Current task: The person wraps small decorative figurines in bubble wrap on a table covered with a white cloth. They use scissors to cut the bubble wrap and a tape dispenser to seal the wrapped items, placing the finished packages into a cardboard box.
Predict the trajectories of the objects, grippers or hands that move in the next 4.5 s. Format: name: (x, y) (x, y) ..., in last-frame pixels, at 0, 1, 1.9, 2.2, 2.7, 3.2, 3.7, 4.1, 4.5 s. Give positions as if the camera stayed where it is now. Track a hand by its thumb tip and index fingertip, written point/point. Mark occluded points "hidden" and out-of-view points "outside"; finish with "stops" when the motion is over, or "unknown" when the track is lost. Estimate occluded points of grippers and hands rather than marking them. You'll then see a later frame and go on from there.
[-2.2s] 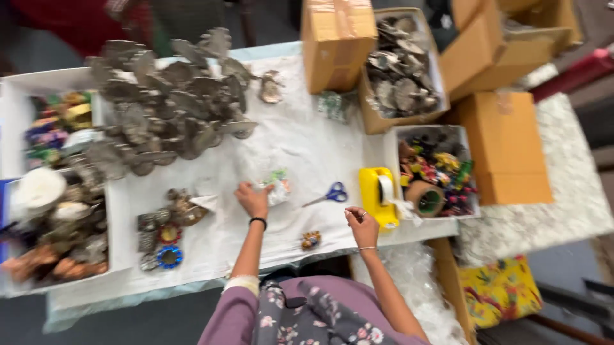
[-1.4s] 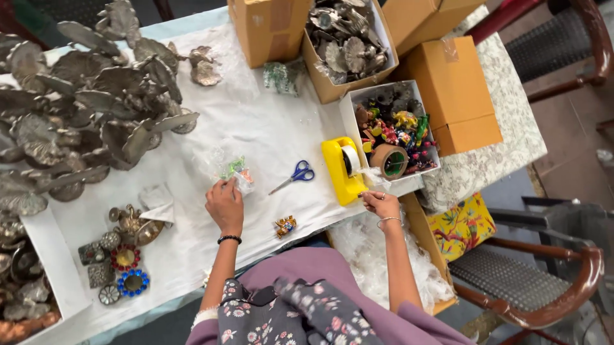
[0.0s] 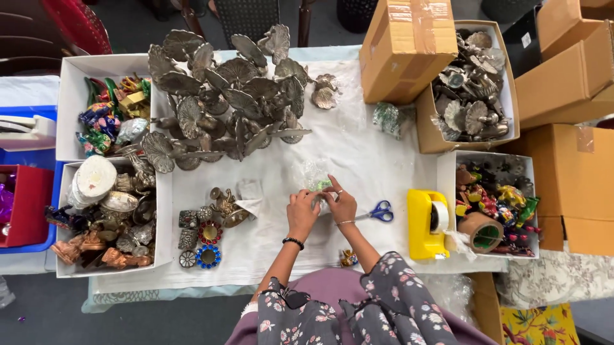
green and orange figurine in clear wrap: (319, 185) (320, 191) (318, 189) (319, 194) (318, 195) (324, 196) (320, 193) (330, 194) (327, 191)
left hand: (318, 204)/(317, 193) (319, 202)/(296, 194) (316, 194)/(319, 187) (321, 199)/(324, 191) (317, 193)/(321, 184) (318, 200)/(324, 186) (313, 187)/(311, 177) (324, 190)/(330, 179) (325, 198)/(328, 176)
right hand: (323, 193)/(329, 173) (307, 174)/(291, 149) (325, 175)/(298, 172) (331, 180)/(321, 174) (341, 198)/(318, 177) (328, 195)/(325, 183) (329, 190)/(325, 179) (333, 187)/(334, 177) (333, 190)/(332, 175)

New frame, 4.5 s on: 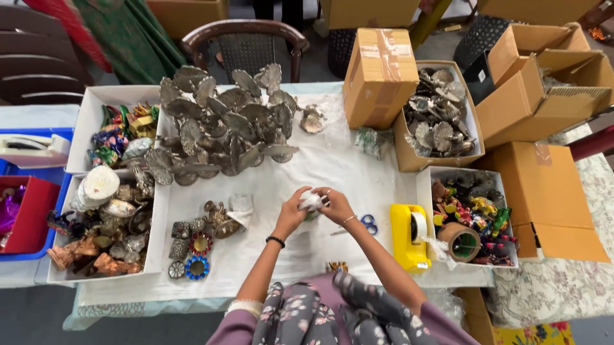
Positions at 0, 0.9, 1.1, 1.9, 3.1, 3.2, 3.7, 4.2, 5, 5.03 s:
green and orange figurine in clear wrap: (311, 204) (310, 210) (311, 211) (319, 218) (320, 211) (320, 209) (317, 211) (310, 212) (322, 220) (322, 220)
left hand: (308, 210)/(312, 189) (309, 213)/(311, 200) (309, 213)/(311, 201) (317, 217)/(320, 213) (323, 216)/(324, 213) (324, 216)/(324, 213) (322, 217)/(323, 214) (314, 217)/(315, 214) (323, 225)/(325, 224) (324, 225)/(325, 225)
right hand: (316, 203)/(315, 190) (318, 209)/(313, 205) (319, 208)/(312, 200) (324, 248)/(310, 239) (420, 257)/(421, 256) (422, 257)/(421, 257) (423, 258)/(421, 258) (418, 274)/(431, 268) (415, 272)/(419, 268) (415, 271)/(419, 268)

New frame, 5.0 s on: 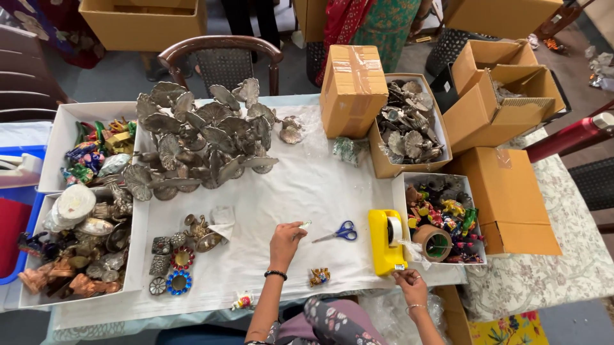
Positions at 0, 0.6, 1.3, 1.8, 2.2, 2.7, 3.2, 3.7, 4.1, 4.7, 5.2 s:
green and orange figurine in clear wrap: (302, 228) (300, 229) (303, 222) (305, 213) (300, 202) (300, 195) hidden hidden hidden hidden (293, 194)
left hand: (304, 234)/(305, 233) (303, 235)/(304, 232) (308, 223)/(299, 211) (306, 217)/(300, 217) (300, 207)/(296, 198) (300, 205)/(307, 185) (300, 202)/(308, 184) (297, 196)/(305, 182) (297, 195)/(305, 182) (296, 194)/(303, 180) (288, 199)/(290, 179)
right hand: (396, 274)/(400, 271) (396, 273)/(404, 275) (395, 274)/(401, 274) (395, 273)/(401, 274) (394, 274)/(402, 277) (394, 276)/(402, 278) (395, 276)/(403, 278) (394, 278)/(399, 278) (397, 278)/(409, 276) (369, 247)/(380, 239) (297, 203)/(303, 197)

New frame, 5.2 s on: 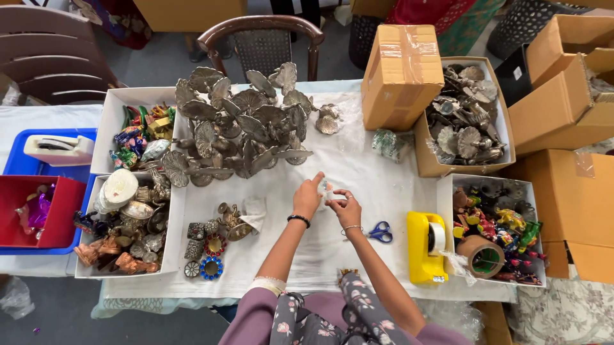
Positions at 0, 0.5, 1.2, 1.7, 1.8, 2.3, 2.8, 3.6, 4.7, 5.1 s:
green and orange figurine in clear wrap: (324, 190) (326, 195) (332, 198) (330, 192) (331, 192) (332, 193) (317, 221) (319, 222) (394, 173) (394, 174)
left hand: (318, 195)/(321, 174) (319, 195)/(330, 178) (327, 202)/(335, 176) (324, 195)/(333, 174) (323, 196)/(332, 174) (319, 194)/(333, 175) (301, 238)/(311, 239) (312, 231)/(313, 231) (364, 175)/(366, 163) (378, 145)/(384, 138)
right hand: (328, 200)/(334, 193) (325, 198)/(333, 196) (329, 201)/(333, 198) (326, 194)/(334, 197) (325, 195)/(335, 198) (327, 208)/(338, 207) (330, 210)/(335, 210) (323, 232)/(325, 206) (387, 185)/(411, 176) (382, 185)/(408, 178)

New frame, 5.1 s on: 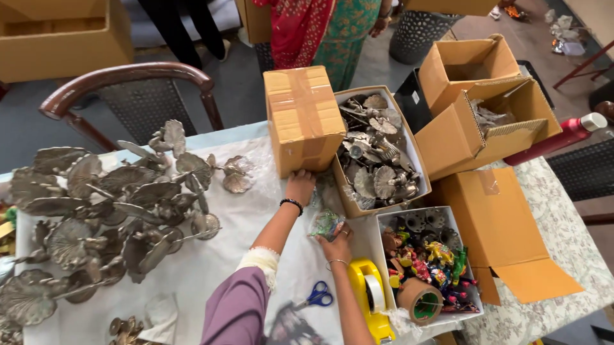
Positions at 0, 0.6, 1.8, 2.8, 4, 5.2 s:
green and orange figurine in clear wrap: (326, 225) (331, 216) (328, 203) stops
dark green figurine in bubble wrap: (314, 190) (306, 181) (298, 191) stops
clear plastic wrap sheet: (259, 168) (259, 168) (255, 213) (247, 287) (245, 301) (230, 312)
left hand: (306, 189)/(311, 180) (289, 188)/(297, 175) (269, 241)/(269, 228) outside/(257, 326) outside outside/(163, 344)
right hand: (316, 236)/(343, 222) (322, 229)/(344, 215) (319, 250)/(319, 235) (298, 279)/(292, 269) (239, 325)/(238, 293) (238, 325)/(237, 292)

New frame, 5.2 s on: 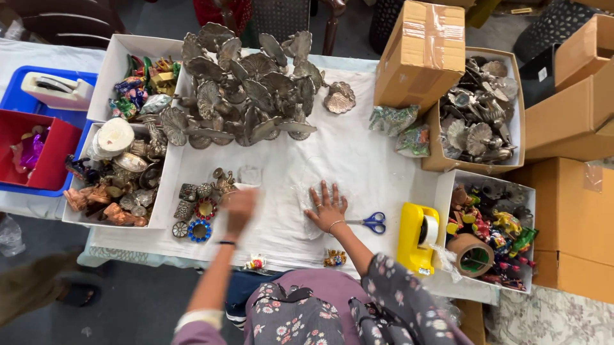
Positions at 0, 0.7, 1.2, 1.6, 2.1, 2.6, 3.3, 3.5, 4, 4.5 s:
clear plastic wrap sheet: (299, 203) (334, 202) (361, 175) (341, 180) (338, 181) (338, 183) (324, 180) (320, 197) (305, 204) (313, 198)
ornate silver cylindrical holder: (184, 211) (184, 211) (184, 211) (184, 211) (176, 198) (334, 196) (311, 189) (304, 203) (287, 202) (307, 204)
left hand: (254, 201)/(256, 194) (329, 223)/(316, 192) (276, 209)/(273, 199) (212, 214)/(186, 207) (187, 192)/(170, 193) (332, 205)/(336, 187) (317, 193)/(309, 184) (302, 201)/(306, 202) (279, 207)/(294, 195) (314, 206)/(306, 198)
right hand: (304, 212)/(310, 188) (355, 207)/(357, 191) (373, 177)/(375, 165) (342, 215)/(337, 207) (334, 221)/(330, 213) (345, 226)/(329, 226) (332, 188)/(333, 186) (323, 192)/(321, 188) (326, 204)/(313, 208) (322, 189)/(326, 179)

